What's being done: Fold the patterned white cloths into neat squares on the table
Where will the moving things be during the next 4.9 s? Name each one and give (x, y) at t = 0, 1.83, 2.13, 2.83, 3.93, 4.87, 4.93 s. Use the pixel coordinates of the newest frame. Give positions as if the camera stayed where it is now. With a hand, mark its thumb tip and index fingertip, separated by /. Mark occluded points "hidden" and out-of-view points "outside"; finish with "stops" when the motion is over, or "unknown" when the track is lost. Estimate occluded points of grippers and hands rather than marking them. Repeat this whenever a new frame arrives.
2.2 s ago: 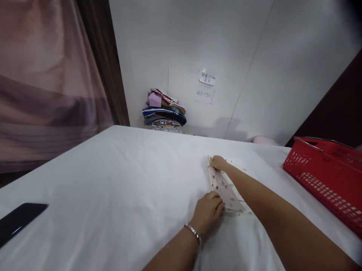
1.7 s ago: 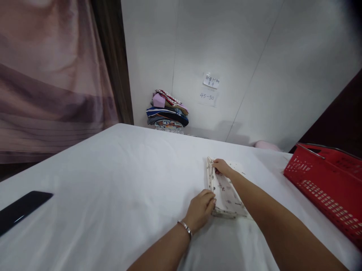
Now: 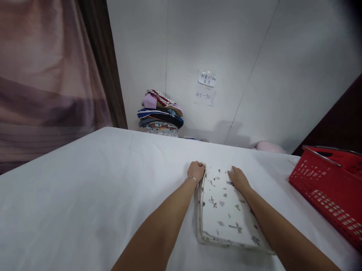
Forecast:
folded patterned white cloth: (227, 206) (227, 206) (228, 206) (223, 208) (225, 198) (221, 198) (222, 198)
left hand: (202, 167)/(202, 168) (201, 161)/(199, 161) (202, 162)/(199, 162) (200, 166)/(202, 164) (201, 193)/(200, 189) (201, 202)/(201, 206) (200, 203)/(201, 206)
right hand: (230, 172)/(231, 167) (234, 169)/(234, 172) (228, 167)/(226, 166) (205, 167)/(206, 169) (203, 200)/(207, 197) (208, 203)/(206, 200) (207, 202)/(206, 201)

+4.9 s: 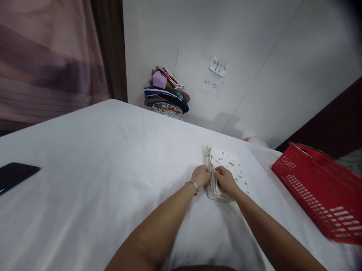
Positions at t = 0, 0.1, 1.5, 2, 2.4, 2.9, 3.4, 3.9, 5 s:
folded patterned white cloth: (227, 170) (227, 170) (228, 170) (229, 169) (226, 177) (227, 177) (226, 178) stops
left hand: (210, 173)/(210, 176) (209, 173)/(209, 176) (213, 173)/(211, 173) (212, 173)/(212, 173) (213, 165)/(212, 166) (209, 159)/(210, 161) (208, 155)/(208, 157) (208, 154)/(209, 157) (209, 152)/(208, 157)
right hand: (216, 173)/(214, 172) (215, 173)/(214, 172) (216, 171)/(217, 172) (216, 172)/(216, 170) (225, 170)/(223, 168) (234, 176)/(235, 170) (229, 166)/(230, 161) (220, 158)/(220, 153) (212, 151)/(211, 153)

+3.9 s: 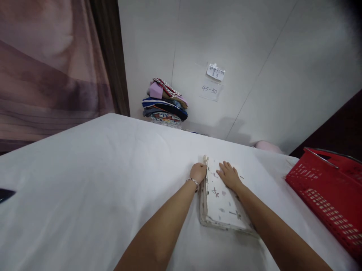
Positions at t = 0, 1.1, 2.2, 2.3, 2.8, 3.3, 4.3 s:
left hand: (205, 167)/(206, 170) (205, 164)/(206, 170) (211, 176)/(206, 180) (212, 179)/(206, 183) (213, 199)/(208, 205) (211, 203)/(207, 206) (209, 210)/(204, 209)
right hand: (219, 170)/(219, 164) (209, 163)/(208, 165) (215, 189)/(212, 181) (217, 198)/(213, 189) (219, 221)/(212, 207) (225, 192)/(219, 186) unknown

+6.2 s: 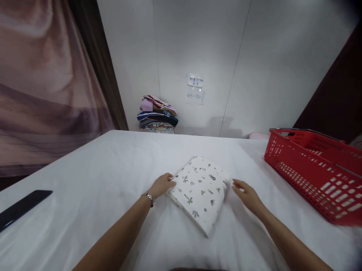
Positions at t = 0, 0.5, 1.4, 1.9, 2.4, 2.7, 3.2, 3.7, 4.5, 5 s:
folded patterned white cloth: (200, 191) (202, 191) (203, 195) (206, 196) (204, 196) (204, 197) (204, 197) (203, 196) (199, 174) (199, 175)
left hand: (175, 183)/(173, 177) (172, 186)/(170, 184) (173, 205)/(165, 197) (179, 189)/(170, 184) (178, 182)/(169, 178) (183, 171)/(175, 165) (192, 175)/(187, 173) (189, 168)/(183, 171) (181, 156)/(178, 153) (174, 182)/(169, 190)
right hand: (232, 187)/(231, 180) (221, 174)/(223, 173) (224, 181)/(227, 176) (228, 179)/(231, 176) (218, 167)/(222, 163) (218, 167)/(222, 159) (220, 166)/(221, 155) (219, 165)/(219, 155) (218, 167)/(223, 162) (228, 184)/(229, 183)

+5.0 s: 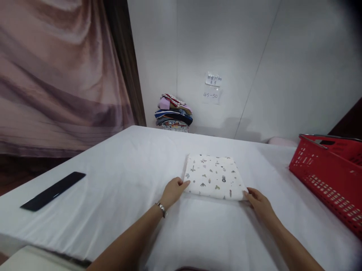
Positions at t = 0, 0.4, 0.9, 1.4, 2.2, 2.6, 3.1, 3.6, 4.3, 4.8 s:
folded patterned white cloth: (213, 177) (213, 178) (209, 176) (208, 176) (206, 177) (205, 178) (208, 179) (210, 176) (216, 179) (222, 182)
left hand: (188, 181)/(182, 187) (186, 184)/(182, 190) (185, 183)/(183, 191) (185, 185)/(185, 190) (190, 171)/(186, 175) (200, 160)/(196, 155) (200, 160)/(196, 155) (189, 155)/(186, 155) (194, 184)/(189, 179) (188, 173)/(190, 169)
right hand: (245, 191)/(245, 189) (243, 190)/(244, 184) (192, 164)/(193, 157) (187, 162)/(188, 156) (201, 163)/(204, 155) (201, 162)/(204, 155) (218, 160)/(222, 156) unknown

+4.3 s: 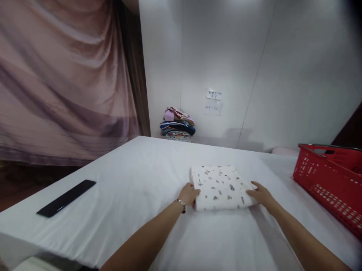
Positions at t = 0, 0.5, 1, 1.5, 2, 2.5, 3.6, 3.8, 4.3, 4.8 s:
folded patterned white cloth: (221, 187) (228, 190) (228, 188) (225, 191) (225, 192) (233, 192) (232, 187) stops
left hand: (200, 192)/(195, 188) (194, 181)/(195, 177) (194, 182)/(202, 177) (201, 175)/(199, 172) (203, 176)/(201, 175) (209, 190)/(206, 180) (205, 194)/(205, 191) (206, 198)/(205, 194) (205, 197)/(205, 196) (204, 194)/(204, 195)
right hand: (249, 190)/(252, 182) (235, 208)/(232, 195) (220, 235)/(216, 209) (256, 194)/(256, 187) (253, 186)/(257, 187) (253, 175)/(257, 170) (215, 197)/(212, 197) (210, 197)/(209, 197) (210, 195)/(210, 199) (208, 198)/(208, 200)

